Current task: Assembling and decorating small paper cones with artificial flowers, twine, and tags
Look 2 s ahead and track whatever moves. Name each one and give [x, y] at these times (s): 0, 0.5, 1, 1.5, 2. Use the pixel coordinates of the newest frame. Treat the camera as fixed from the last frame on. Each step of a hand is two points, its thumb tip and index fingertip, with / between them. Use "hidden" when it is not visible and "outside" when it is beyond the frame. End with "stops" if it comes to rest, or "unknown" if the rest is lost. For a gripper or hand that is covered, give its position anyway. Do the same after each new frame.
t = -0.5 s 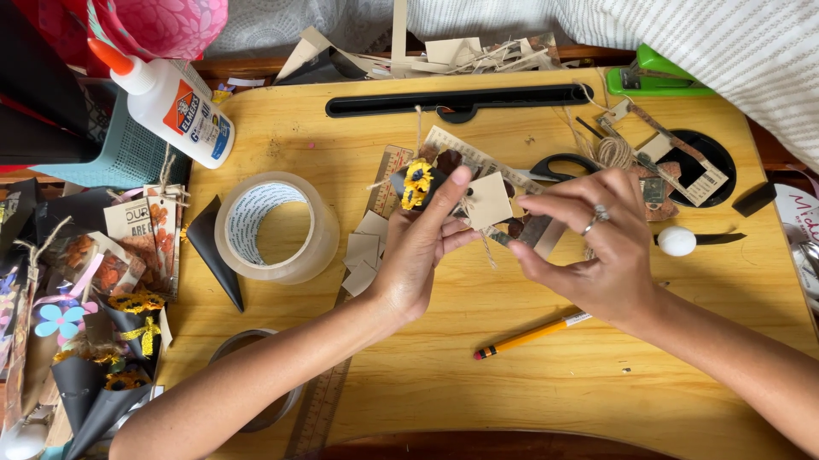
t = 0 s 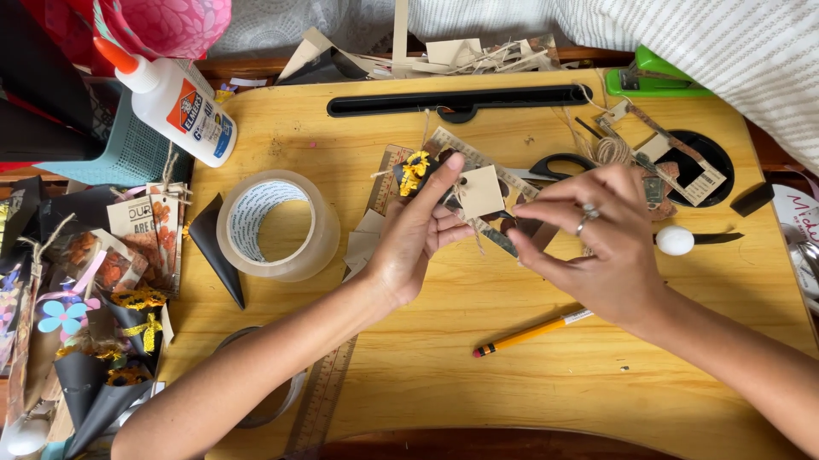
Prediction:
black paper cone with sunflowers and tag: [456, 190] [472, 193] [479, 180] [520, 201] [556, 213]
printed paper tags with twine: [493, 183] [494, 169] [484, 146] [500, 169] [458, 136]
left hand: [458, 167]/[474, 175] [473, 179]/[486, 187] [503, 218]/[504, 204] [523, 250]/[523, 207] [453, 160]/[442, 196]
right hand: [508, 232]/[521, 211] [514, 217]/[526, 210] [519, 226]/[543, 192] [519, 233]/[540, 183] [530, 233]/[562, 180]

